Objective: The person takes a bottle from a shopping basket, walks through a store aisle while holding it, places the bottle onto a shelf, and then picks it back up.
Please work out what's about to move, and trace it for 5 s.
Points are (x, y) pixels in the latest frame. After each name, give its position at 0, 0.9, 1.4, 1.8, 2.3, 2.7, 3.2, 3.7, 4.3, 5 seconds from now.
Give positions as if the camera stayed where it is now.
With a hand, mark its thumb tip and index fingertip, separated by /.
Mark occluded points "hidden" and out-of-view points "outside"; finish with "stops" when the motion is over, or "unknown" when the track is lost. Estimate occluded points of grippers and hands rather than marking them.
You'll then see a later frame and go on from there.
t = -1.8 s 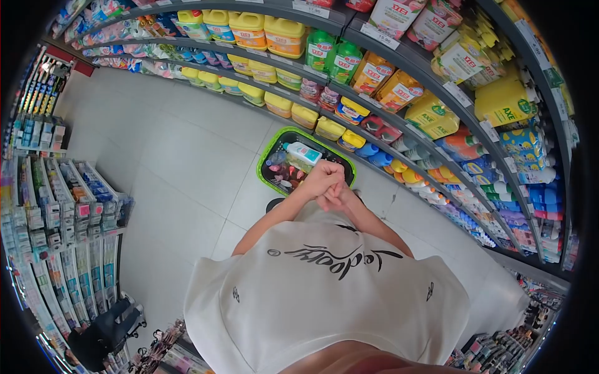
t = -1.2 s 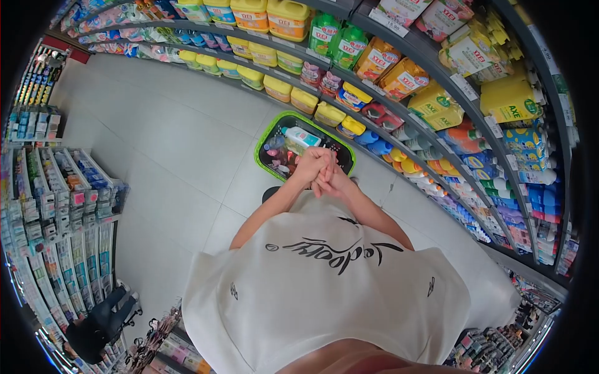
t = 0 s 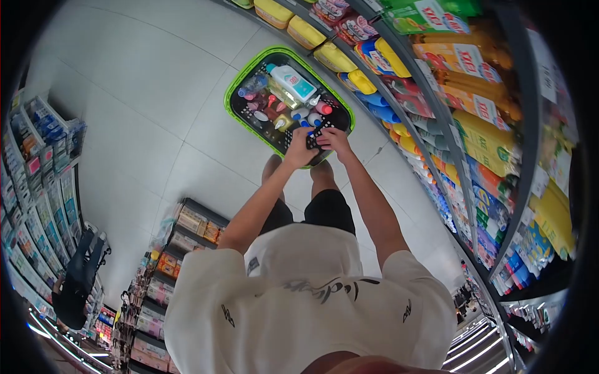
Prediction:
white bottle with teal cap: (293, 83) (291, 80) (292, 78) (306, 92) (372, 171) (363, 224) (353, 239) (362, 267) (244, 227) (26, 114)
left hand: (315, 150)/(312, 127) (303, 123)/(300, 122) (300, 123)/(299, 122) (291, 109)/(299, 108) (352, 156)/(364, 115) (343, 190)/(369, 134) (327, 238)/(380, 145) (334, 276)/(373, 199) (221, 237)/(268, 153) (37, 107)/(56, 69)
right hand: (323, 130)/(321, 131) (303, 90)/(304, 93) (302, 87)/(302, 86) (323, 110)/(321, 105) (378, 193)/(376, 158) (376, 231)/(379, 183) (367, 224)/(357, 202) (364, 257)/(356, 235) (305, 232)/(298, 208) (70, 117)/(84, 100)

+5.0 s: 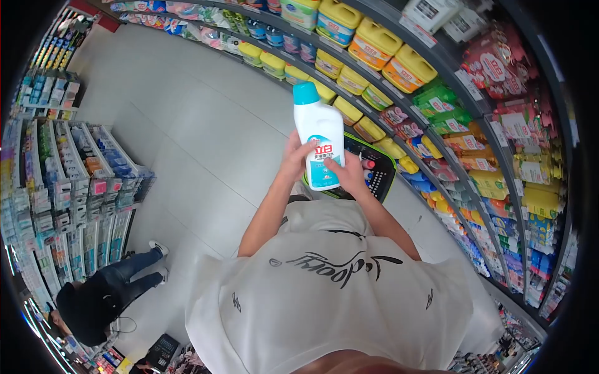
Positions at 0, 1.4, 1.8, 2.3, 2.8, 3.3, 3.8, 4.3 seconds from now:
white bottle with teal cap: (321, 140) (341, 182) (351, 183) (299, 126) (198, 73) (182, 67) (191, 15) (186, 11)
left hand: (315, 140)/(314, 125) (346, 183)/(339, 165) (357, 184)/(352, 169) (298, 122)/(297, 113) (191, 68)/(199, 65) (176, 61)/(183, 60) (189, 9)/(192, 9) (185, 9)/(185, 8)
right hand: (326, 160)/(324, 154) (339, 201)/(338, 188) (348, 200)/(347, 189) (295, 142)/(298, 138) (195, 88)/(203, 84) (182, 79)/(189, 77) (189, 22)/(193, 23) (187, 15)/(190, 17)

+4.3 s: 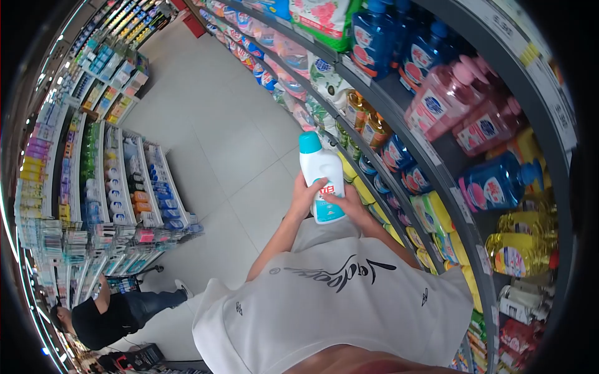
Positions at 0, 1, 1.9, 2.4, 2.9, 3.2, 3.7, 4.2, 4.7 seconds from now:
white bottle with teal cap: (323, 180) (228, 113) (213, 61) (228, 46) (221, 40) (212, 33) (192, 25) (186, 25) (190, 14)
left hand: (324, 179)/(320, 166) (227, 112)/(229, 107) (210, 54)/(214, 57) (227, 40)/(229, 45) (221, 35)/(221, 42) (209, 31)/(211, 34) (192, 34)/(194, 33) (187, 33)/(188, 32) (187, 21)/(189, 21)
right hand: (325, 196)/(324, 188) (224, 122)/(231, 123) (218, 55)/(220, 54) (229, 39)/(231, 40) (222, 34)/(225, 35) (212, 29)/(215, 28) (188, 19)/(190, 18) (184, 20)/(185, 21) (189, 9)/(191, 9)

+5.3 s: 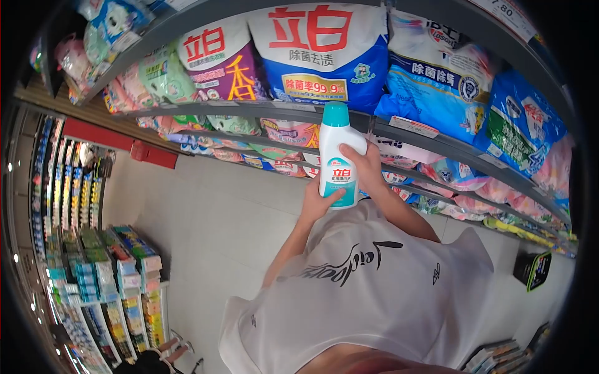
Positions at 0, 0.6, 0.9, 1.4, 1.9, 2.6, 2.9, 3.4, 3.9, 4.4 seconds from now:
white bottle with teal cap: (341, 160) (331, 154) (330, 138) (327, 163) (324, 167) (320, 161) (320, 159) (320, 154) (319, 146) (329, 161)
left hand: (343, 190)/(335, 174) (326, 187)/(326, 171) (325, 170)/(325, 155) (325, 193)/(325, 177) (322, 195)/(322, 184) (319, 189)/(320, 178) (319, 187)/(319, 176) (318, 183)/(319, 170) (319, 177)/(318, 163) (328, 192)/(328, 172)
right hand: (341, 147)/(340, 138) (329, 143)/(333, 136) (330, 124)/(333, 119) (326, 150)/(331, 142) (323, 153)/(326, 146) (320, 146)/(321, 140) (320, 144)/(320, 138) (317, 140)/(320, 134) (315, 132)/(319, 125) (330, 145)/(334, 138)

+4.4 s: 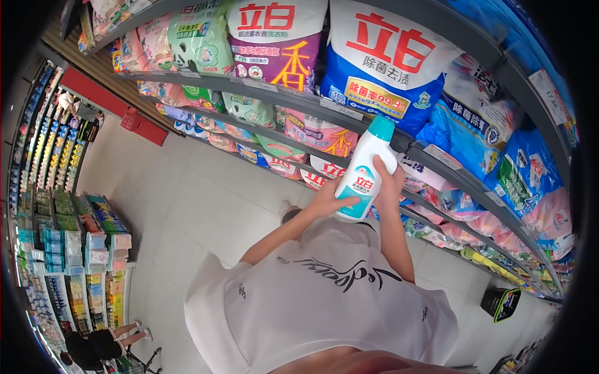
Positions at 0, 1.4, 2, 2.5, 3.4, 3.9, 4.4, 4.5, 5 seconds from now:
white bottle with teal cap: (366, 171) (383, 175) (385, 176) (385, 176) (386, 174) (387, 175) (386, 177) (386, 175) (381, 179)
left hand: (357, 201)/(356, 182) outside outside outside (333, 359)/outside outside (357, 185)/(353, 177) (351, 169)/(351, 167) (352, 179)/(354, 178)
right hand: (376, 157)/(376, 150) (394, 167)/(396, 157) (395, 169)/(395, 159) (393, 170)/(396, 159) (395, 168)/(396, 158) (395, 169)/(397, 159) (394, 170)/(395, 159) (394, 169)/(394, 159) (391, 166)/(387, 160)

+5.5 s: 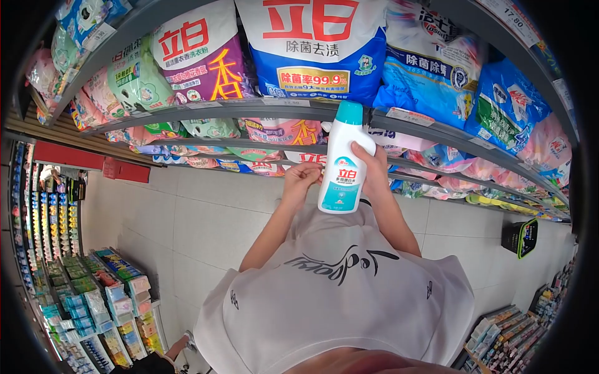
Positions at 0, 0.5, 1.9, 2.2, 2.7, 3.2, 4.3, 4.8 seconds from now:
white bottle with teal cap: (346, 161) (347, 162) (351, 163) (352, 162) (351, 161) (353, 160) (360, 133) (348, 157)
left hand: (319, 171)/(321, 167) (316, 167)/(320, 166) (321, 169)/(325, 168) (322, 168)/(327, 171) (338, 199)/(342, 179) (345, 202)/(347, 179) (353, 175)/(353, 159) (343, 195)/(344, 179)
right hand: (353, 144)/(350, 139) (354, 145)/(351, 140) (358, 147)/(354, 141) (358, 146)/(353, 141) (358, 144)/(353, 139) (359, 142)/(355, 136) (371, 114)/(363, 111) (356, 139)/(350, 134)

